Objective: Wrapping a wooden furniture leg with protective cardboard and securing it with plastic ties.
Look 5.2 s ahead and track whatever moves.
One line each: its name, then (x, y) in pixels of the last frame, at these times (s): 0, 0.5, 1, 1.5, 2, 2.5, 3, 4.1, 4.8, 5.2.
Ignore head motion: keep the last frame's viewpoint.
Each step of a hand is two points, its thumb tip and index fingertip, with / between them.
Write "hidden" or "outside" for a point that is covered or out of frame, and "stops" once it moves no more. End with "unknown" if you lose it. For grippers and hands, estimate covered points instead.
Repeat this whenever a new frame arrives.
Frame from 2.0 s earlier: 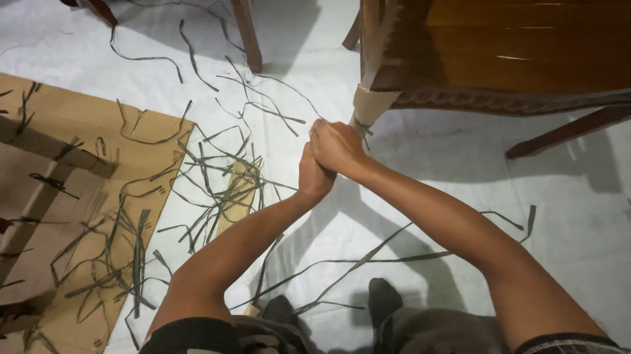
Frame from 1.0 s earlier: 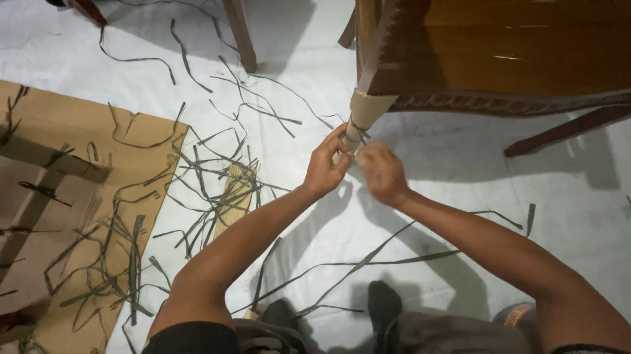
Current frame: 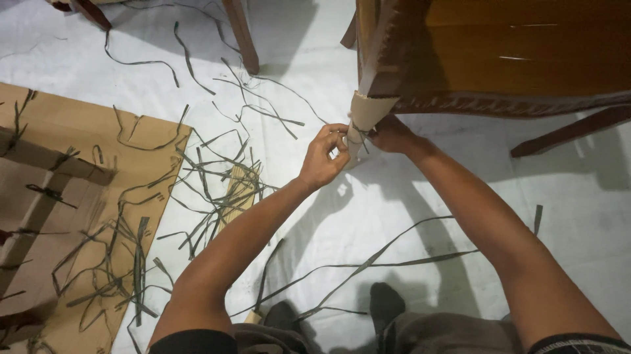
dark plastic tie strip: (347, 135) (348, 134) (354, 143) (354, 143) (355, 148) (357, 159) (360, 164) (351, 155) (353, 150) (353, 150)
left hand: (345, 155)/(343, 154) (346, 153)/(344, 152) (350, 161)/(349, 158) (339, 146)/(339, 144) (345, 153)/(347, 153) (358, 159)/(359, 159) (356, 163)/(356, 164) (343, 160)/(343, 158) (350, 149)/(352, 152) (347, 151)/(351, 153)
right hand: (359, 129)/(357, 118) (382, 136)/(380, 133) (373, 156)/(371, 154) (372, 164)/(369, 163) (367, 171)/(363, 168) (360, 171)/(357, 172) (364, 169)/(365, 166) (358, 160)/(356, 157) (355, 160)/(354, 157) (357, 157)/(362, 154)

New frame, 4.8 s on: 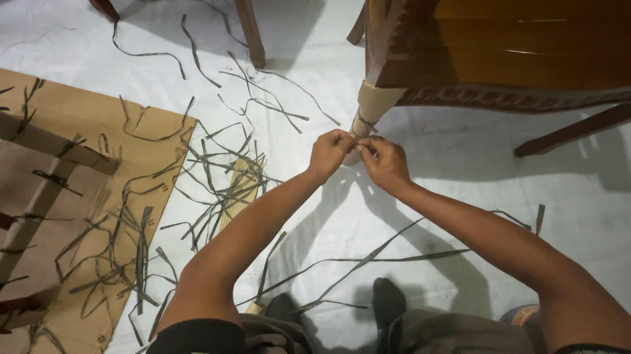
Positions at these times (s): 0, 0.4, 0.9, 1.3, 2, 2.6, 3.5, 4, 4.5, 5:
left hand: (353, 141)/(354, 144) (350, 142)/(354, 145) (350, 139)/(352, 146) (348, 142)/(350, 143) (347, 145)/(348, 142) (342, 141)/(343, 137) (344, 146)/(347, 142) (349, 150)/(351, 146) (344, 148)/(353, 139) (350, 140)/(354, 139)
right hand: (358, 150)/(357, 148) (360, 148)/(365, 144) (362, 149)/(359, 146) (359, 149)/(356, 144) (362, 152)/(359, 142) (381, 142)/(380, 139) (371, 148)/(372, 143) (361, 146)/(360, 140) stops

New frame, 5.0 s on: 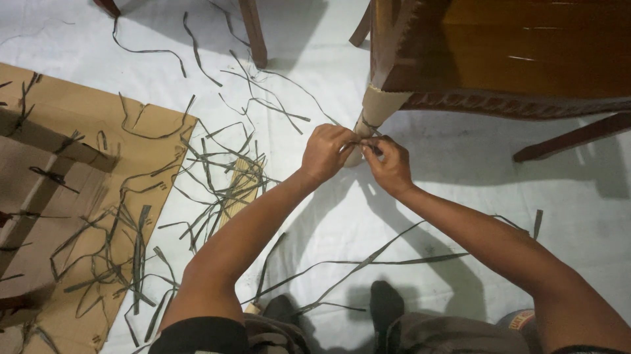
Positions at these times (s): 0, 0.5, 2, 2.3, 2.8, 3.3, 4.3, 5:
dark plastic tie strip: (359, 143) (358, 140) (355, 138) (355, 138) (358, 140) (360, 137) (359, 137) (346, 130)
left hand: (352, 143)/(355, 141) (352, 145)/(352, 142) (352, 145)/(355, 144) (348, 146)/(353, 142) (349, 142)/(350, 138) (348, 137)/(350, 135) (343, 141)/(345, 138) (304, 175)/(302, 178)
right hand: (363, 148)/(363, 145) (362, 147)/(369, 146) (362, 148)/(360, 143) (361, 147)/(359, 144) (364, 150)/(365, 147) (366, 150)/(375, 143) (363, 160)/(365, 153) (340, 195)/(338, 192)

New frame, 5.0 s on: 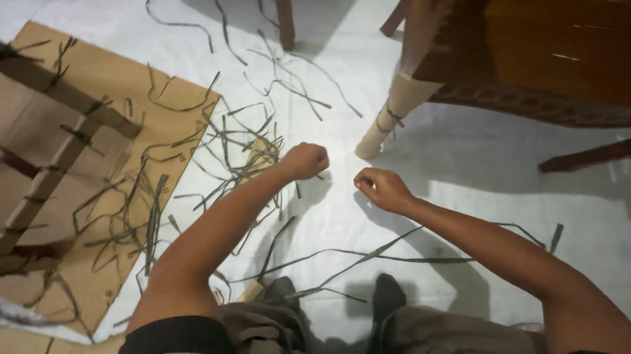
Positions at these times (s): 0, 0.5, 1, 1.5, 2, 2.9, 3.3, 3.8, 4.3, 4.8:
dark plastic tie strip: hidden hidden hidden hidden (251, 207) (290, 187) (310, 179) (369, 151) (423, 156) (387, 126)
left hand: (325, 162)/(322, 165) (234, 220)/(232, 219) (244, 247)/(243, 245) (249, 237)/(249, 235) (248, 230)/(252, 210) (275, 196)/(277, 196) (301, 181)/(301, 182) (331, 147)/(331, 149) (358, 115)/(362, 96) (358, 114)/(364, 109)
right hand: (359, 186)/(358, 183) (318, 204)/(312, 196) (291, 201)/(284, 187) (298, 205)/(286, 203) (281, 200)/(272, 200) (297, 188)/(294, 182) (317, 183)/(317, 181) (400, 159)/(399, 156) (432, 108)/(431, 113) (393, 118)/(389, 116)

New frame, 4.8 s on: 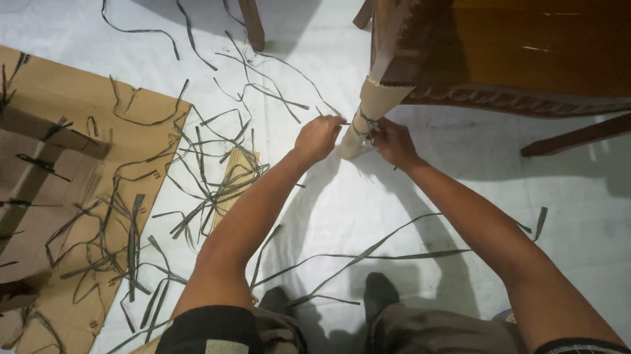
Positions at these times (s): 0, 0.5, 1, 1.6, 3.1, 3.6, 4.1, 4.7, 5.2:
dark plastic tie strip: (369, 139) (341, 134) (366, 174) (361, 173) (349, 164) (350, 155) (349, 149) stops
left hand: (337, 128)/(343, 122) (331, 144)/(330, 144) (337, 151)/(341, 150) (340, 154)/(342, 151) (346, 158)/(345, 163) (343, 164)/(346, 163) (341, 152)/(341, 153) (348, 144)/(347, 150) (347, 147)/(347, 149)
right hand: (374, 131)/(369, 128) (374, 138)/(371, 139) (360, 153)/(357, 152) (355, 154)/(356, 152) (352, 153)/(358, 155) (348, 153)/(352, 152) (354, 155)/(351, 148) (356, 152)/(354, 149) (355, 155)/(356, 153)

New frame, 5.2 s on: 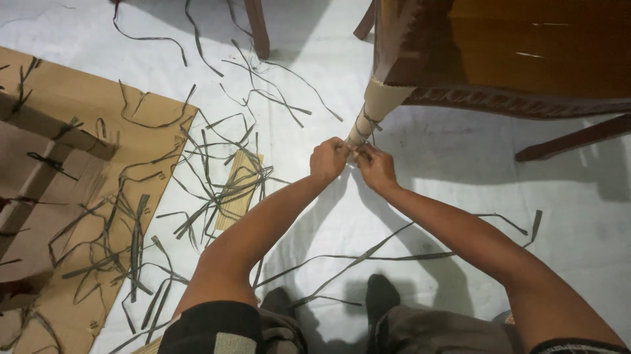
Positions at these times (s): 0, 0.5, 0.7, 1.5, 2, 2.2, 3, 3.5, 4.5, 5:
left hand: (347, 149)/(346, 152) (347, 150)/(348, 155) (346, 149)/(347, 154) (347, 154)/(344, 152) (337, 147)/(336, 144) (336, 142)/(334, 141) (337, 146)/(338, 146) (347, 156)/(344, 156) (345, 146)/(346, 149) (347, 150)/(346, 151)
right hand: (355, 156)/(355, 154) (357, 157)/(355, 155) (357, 157)/(355, 156) (360, 157)/(359, 155) (362, 152)/(364, 147) (370, 149)/(371, 143) (362, 154)/(362, 153) (357, 157)/(350, 151) stops

